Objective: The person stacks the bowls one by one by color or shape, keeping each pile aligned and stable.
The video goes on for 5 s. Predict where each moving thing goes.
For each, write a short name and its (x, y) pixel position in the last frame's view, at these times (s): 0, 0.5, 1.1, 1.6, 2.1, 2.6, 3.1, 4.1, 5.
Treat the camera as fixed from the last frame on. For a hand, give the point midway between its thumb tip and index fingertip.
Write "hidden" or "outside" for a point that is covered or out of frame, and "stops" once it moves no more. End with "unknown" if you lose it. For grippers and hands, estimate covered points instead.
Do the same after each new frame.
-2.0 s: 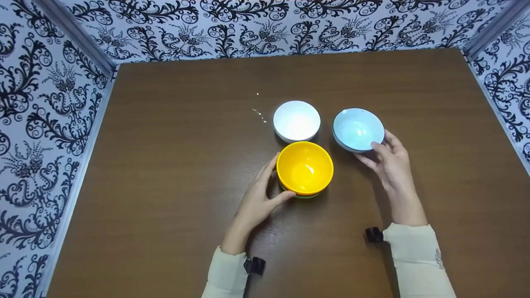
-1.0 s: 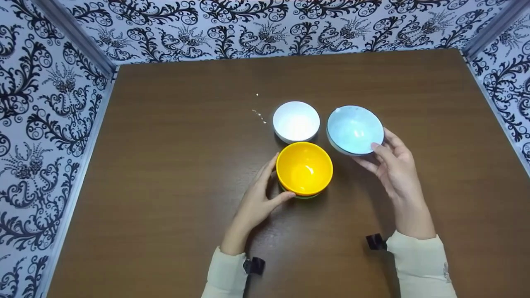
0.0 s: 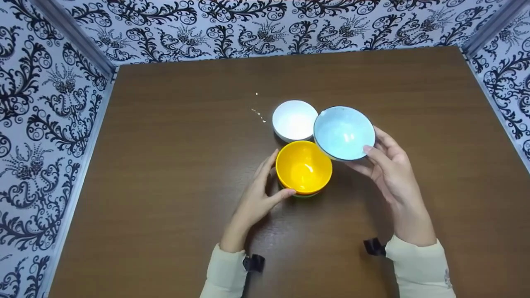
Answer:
light blue bowl: (344, 133) (338, 137) (333, 141) (328, 144) (322, 147) (319, 148) (316, 149) (310, 157) (308, 161)
left hand: (289, 171) (291, 159) (297, 156) (301, 156) (300, 156) (300, 156) (298, 158) (293, 163) (292, 168)
right hand: (367, 138) (362, 141) (357, 144) unknown

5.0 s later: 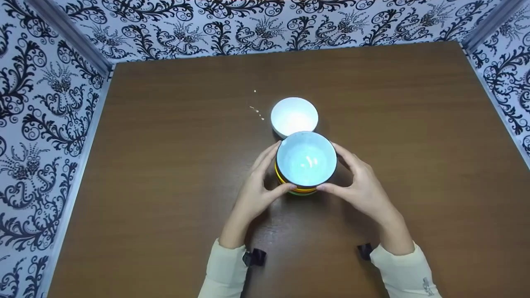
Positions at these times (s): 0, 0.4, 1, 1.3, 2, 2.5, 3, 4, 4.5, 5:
right hand: (325, 167) (323, 169) (321, 170) (321, 169) (332, 163) (339, 148) (332, 135) (315, 124) stops

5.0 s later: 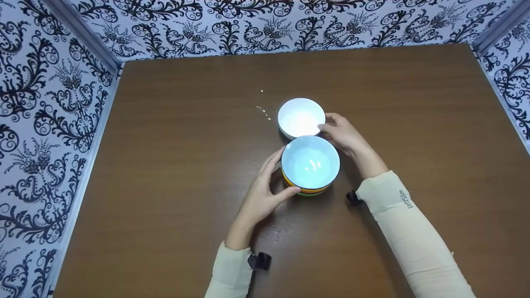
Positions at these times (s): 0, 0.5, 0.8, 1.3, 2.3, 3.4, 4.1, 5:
white bowl: (301, 118) (305, 116) (310, 114) (316, 109) (317, 117) (314, 135) (315, 149) hidden
left hand: (295, 169) (295, 169) (295, 169) (295, 166) (294, 146) (290, 149) (291, 160) unknown
right hand: (321, 124) (326, 122) (331, 120) (338, 114) (339, 118) (334, 147) (333, 160) unknown

